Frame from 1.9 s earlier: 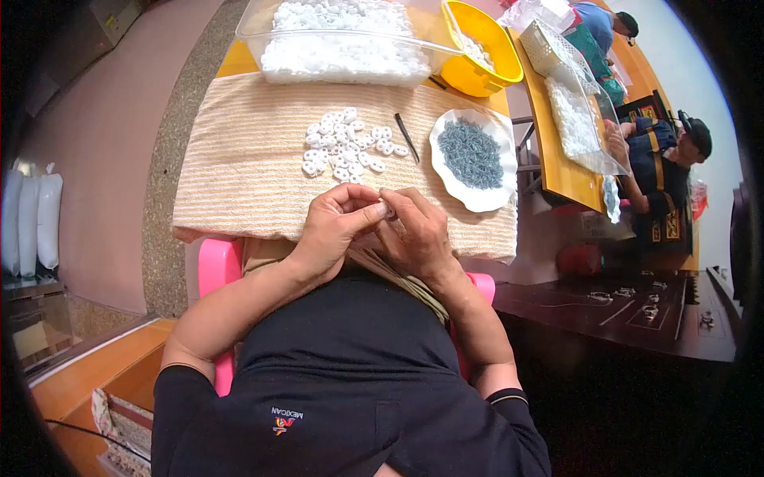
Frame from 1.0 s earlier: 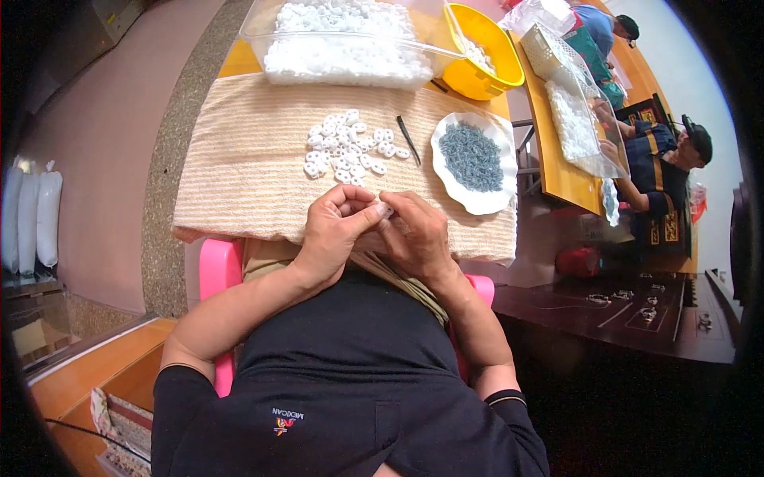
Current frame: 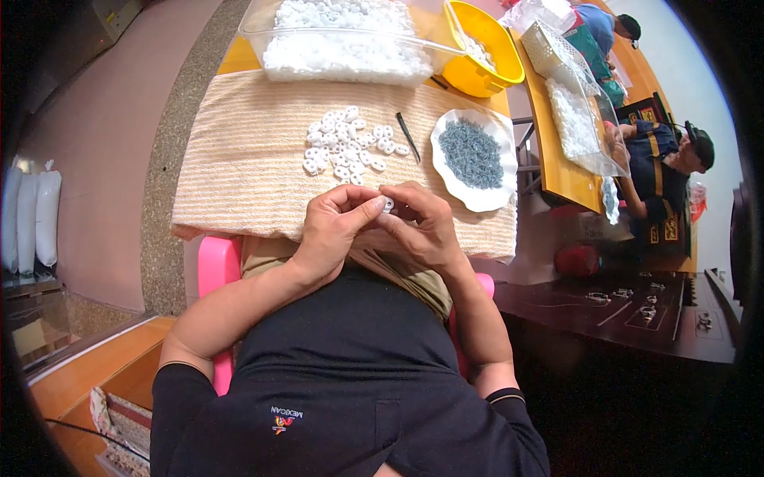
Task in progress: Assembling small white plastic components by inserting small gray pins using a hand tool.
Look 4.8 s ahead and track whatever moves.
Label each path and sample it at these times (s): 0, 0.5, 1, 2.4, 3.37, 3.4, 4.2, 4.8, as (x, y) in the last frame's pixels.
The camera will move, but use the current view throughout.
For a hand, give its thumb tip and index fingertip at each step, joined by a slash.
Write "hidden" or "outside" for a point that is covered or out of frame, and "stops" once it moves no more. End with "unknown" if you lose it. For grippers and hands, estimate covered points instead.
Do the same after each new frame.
small white plastic component: (387, 205) (386, 201) (384, 214) (375, 191) (369, 183) stops
left hand: (378, 200)/(381, 197) (379, 203)/(382, 195) (385, 216)/(389, 215) (370, 189)/(369, 186) (367, 183)/(365, 178) stops
right hand: (383, 218)/(382, 192) (390, 209)/(387, 191) (401, 222)/(394, 200) unknown

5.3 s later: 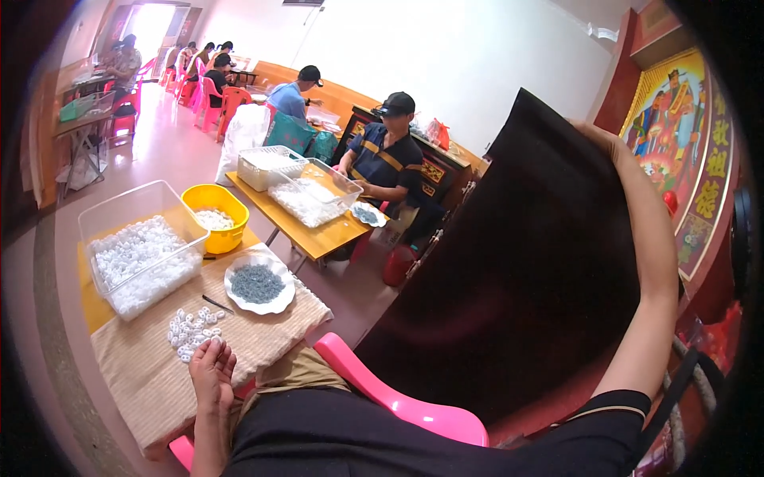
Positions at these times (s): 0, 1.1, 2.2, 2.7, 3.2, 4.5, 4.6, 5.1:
right hand: (564, 132)/(543, 126) (566, 138)/(554, 139) (577, 152)/(571, 145) (573, 156)/(562, 149) (566, 135)/(552, 137) (571, 141)/(561, 132) (575, 133)/(561, 119) (569, 144)/(560, 143)

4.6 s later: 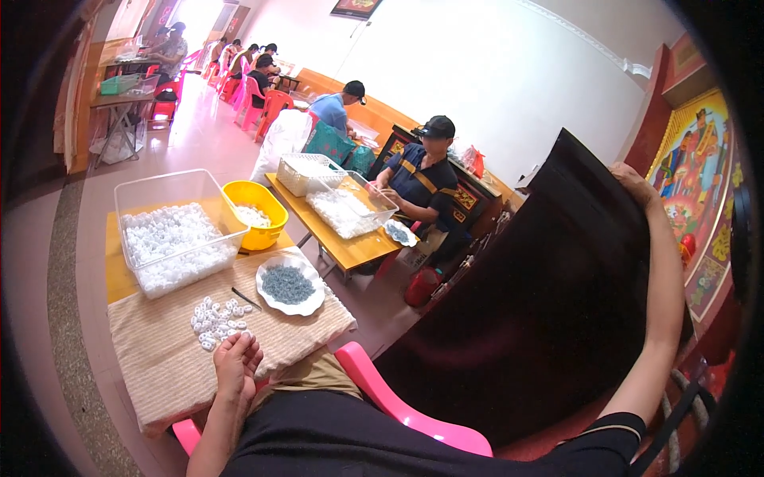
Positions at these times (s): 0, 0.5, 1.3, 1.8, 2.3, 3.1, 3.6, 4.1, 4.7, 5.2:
right hand: (606, 174)/(595, 160) (600, 185)/(592, 183) unknown

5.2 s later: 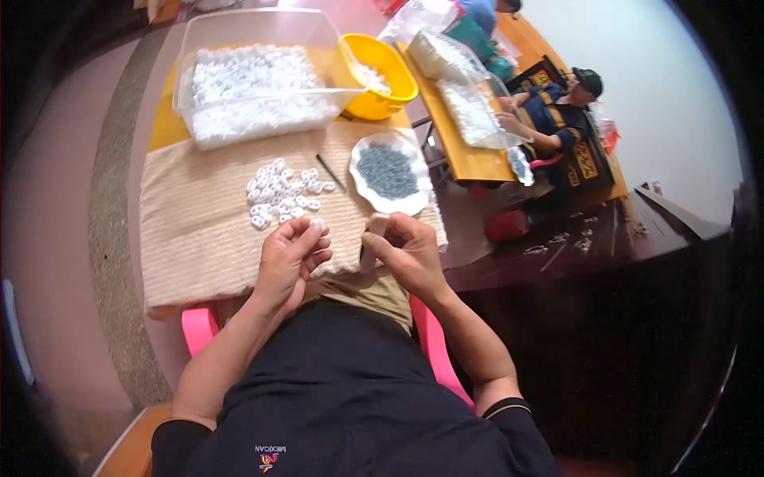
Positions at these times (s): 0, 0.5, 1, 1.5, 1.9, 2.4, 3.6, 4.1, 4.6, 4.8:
small white plastic component: (318, 224) (320, 229) (322, 237) (329, 243) (332, 242) (322, 232) (322, 236) (324, 240) stops
folding knife: (371, 242) (337, 241) (341, 255) (347, 254) (349, 271) (371, 239) (352, 253) stops
left hand: (315, 227)/(313, 225) (314, 230)/(318, 225) (330, 246)/(324, 232) (334, 252)/(332, 237) (337, 254)/(336, 240) (322, 238)/(316, 228) (321, 240)/(318, 232) (324, 243)/(322, 237) stops
right hand: (369, 239)/(370, 236) (347, 222)/(339, 231) (347, 236)/(341, 244) (368, 253)/(354, 246) (366, 263)/(360, 260) (387, 245)/(388, 238) (366, 261)/(365, 259) (367, 262)/(367, 262) (363, 264)/(360, 262) (364, 262)/(359, 260)

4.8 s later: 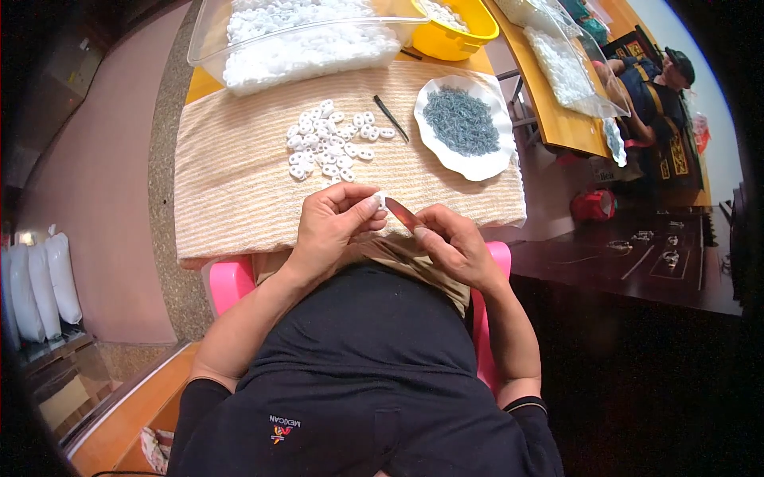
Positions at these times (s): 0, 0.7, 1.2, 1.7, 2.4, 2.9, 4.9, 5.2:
small white plastic component: (380, 199) (380, 201) (367, 193) (369, 191) (359, 186) (358, 188) (367, 185) (367, 184)
folding knife: (411, 221) (408, 221) (397, 213) (399, 207) (381, 208) (389, 206) hidden hidden
left hand: (373, 201)/(377, 192) (375, 202)/(381, 194) (367, 190)/(376, 193) (364, 189)/(375, 184) (352, 186)/(361, 182) (359, 188)/(364, 186) (363, 184)/(364, 183) (364, 184)/(363, 182)
right hand: (420, 230)/(415, 226) (416, 232)/(414, 229) (411, 228)/(419, 230) (412, 222)/(420, 222) (396, 225)/(405, 231) (401, 222)/(406, 222) unknown

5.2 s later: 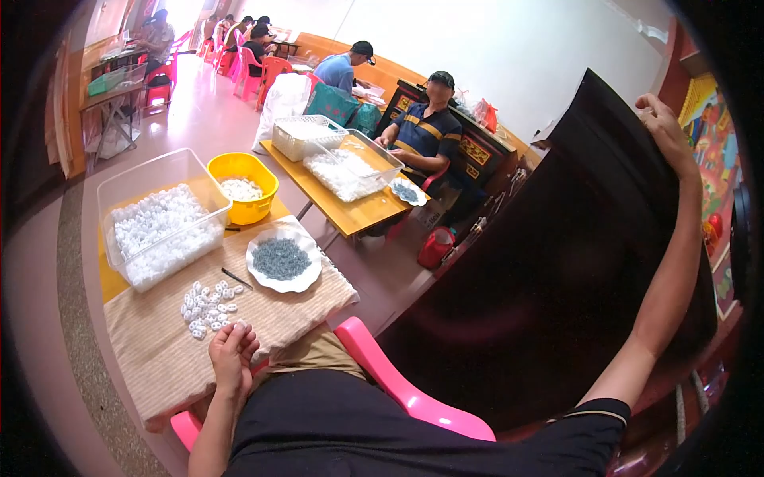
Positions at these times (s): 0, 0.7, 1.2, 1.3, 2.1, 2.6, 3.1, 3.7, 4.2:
left hand: (239, 325)/(239, 325) (241, 331)/(241, 331) (243, 326)/(247, 323) (245, 329)/(249, 323) (248, 330)/(249, 323) (244, 329)/(245, 325) (247, 337)/(244, 328) (243, 341)/(245, 331) (240, 334)/(239, 327)
right hand: (643, 108)/(640, 100) (430, 206)/(428, 197) (258, 325)/(250, 315) (257, 325)/(249, 319) (256, 324)/(254, 327) (258, 321)/(255, 324) (263, 311)/(260, 316) (262, 315)/(259, 318) (266, 313)/(264, 309)

